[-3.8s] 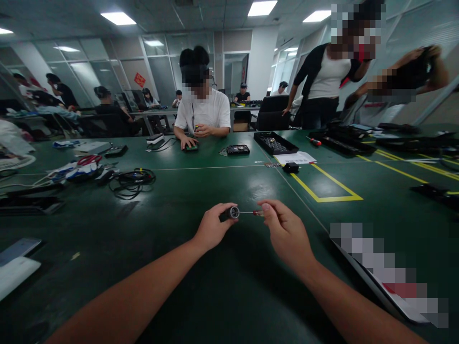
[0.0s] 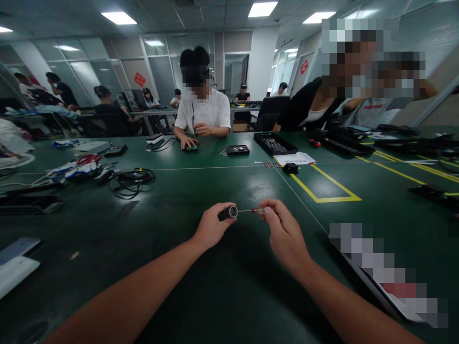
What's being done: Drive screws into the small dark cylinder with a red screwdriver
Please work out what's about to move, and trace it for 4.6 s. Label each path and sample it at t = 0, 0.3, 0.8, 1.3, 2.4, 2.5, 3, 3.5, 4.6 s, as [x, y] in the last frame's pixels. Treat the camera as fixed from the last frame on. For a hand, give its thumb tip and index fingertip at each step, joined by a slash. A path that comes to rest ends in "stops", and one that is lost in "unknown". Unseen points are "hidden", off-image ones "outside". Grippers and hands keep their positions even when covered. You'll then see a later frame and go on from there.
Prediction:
small red screwdriver: [255, 210] [256, 213] [255, 213] [255, 212] [255, 209] [256, 209] [258, 208] [263, 205] [263, 204]
left hand: [234, 219]/[236, 206] [234, 220]/[237, 207] [233, 219]/[236, 206] [234, 220]/[237, 206] [234, 220]/[237, 207] [234, 220]/[237, 208] [234, 218]/[237, 205] [231, 218]/[235, 208] [231, 210]/[230, 203]
right hand: [266, 206]/[258, 205] [262, 206]/[254, 210] [260, 207]/[254, 207] [261, 207]/[256, 205] [263, 206]/[257, 204] [263, 204]/[257, 206] [266, 201]/[260, 203] [271, 196]/[267, 201] [273, 196]/[267, 200]

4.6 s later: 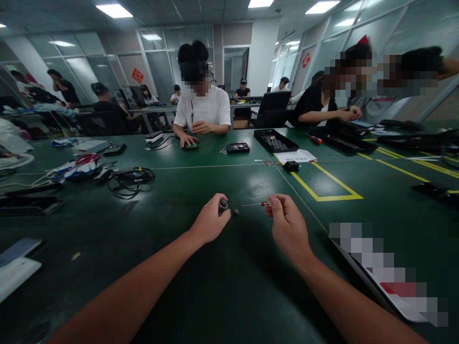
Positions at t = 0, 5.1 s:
small dark cylinder with silver rim: [223, 205] [68, 215]
small red screwdriver: [263, 204] [256, 212]
left hand: [231, 209]/[229, 203] [69, 211]/[65, 203]
right hand: [273, 196]/[267, 200] [265, 204]/[258, 206]

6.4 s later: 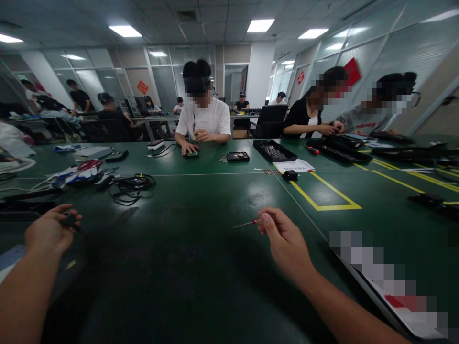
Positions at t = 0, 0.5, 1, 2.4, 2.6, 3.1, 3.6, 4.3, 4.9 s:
small dark cylinder with silver rim: [69, 221] [73, 218] [152, 200] [237, 218] [235, 220] [236, 220] [232, 216] stops
small red screwdriver: [255, 222] [266, 215] [257, 224] [265, 211] [263, 214] [264, 212] [259, 218] stops
left hand: [71, 219]/[69, 209] [76, 217]/[72, 206] [165, 207]/[157, 189] [245, 227]/[246, 211] [243, 227]/[245, 212] [244, 229]/[244, 213] [238, 223]/[239, 210] stops
right hand: [262, 213]/[256, 217] [259, 215]/[256, 209] [254, 216]/[253, 219] [275, 206]/[270, 208] [272, 207]/[268, 208] [272, 204]/[268, 207] [266, 210]/[261, 212] [266, 209]/[258, 215] [265, 211]/[261, 209]

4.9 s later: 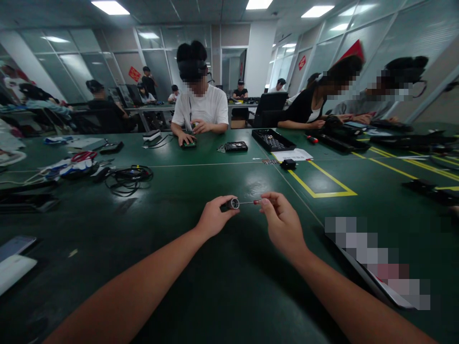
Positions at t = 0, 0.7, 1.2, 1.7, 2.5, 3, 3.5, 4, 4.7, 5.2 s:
right hand: [263, 198]/[259, 197] [270, 191]/[267, 197] [270, 192]/[262, 198] [266, 196]/[261, 195] [266, 195]/[262, 195] [265, 195]/[261, 197] [271, 190]/[269, 197] [267, 192]/[264, 198] [267, 193]/[263, 196] [266, 194]/[260, 196]

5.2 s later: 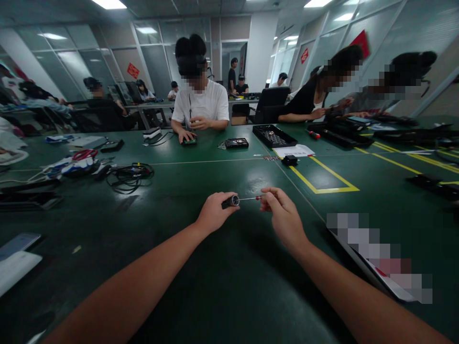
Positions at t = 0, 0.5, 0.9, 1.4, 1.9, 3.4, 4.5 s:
small dark cylinder with silver rim: [232, 202] [232, 202] [233, 203] [232, 202] [231, 201] [232, 201] [213, 188]
left hand: [238, 207]/[239, 197] [238, 208]/[239, 197] [239, 209]/[240, 198] [239, 208]/[239, 197] [238, 208]/[239, 197] [238, 207]/[239, 197] [221, 193]/[221, 183]

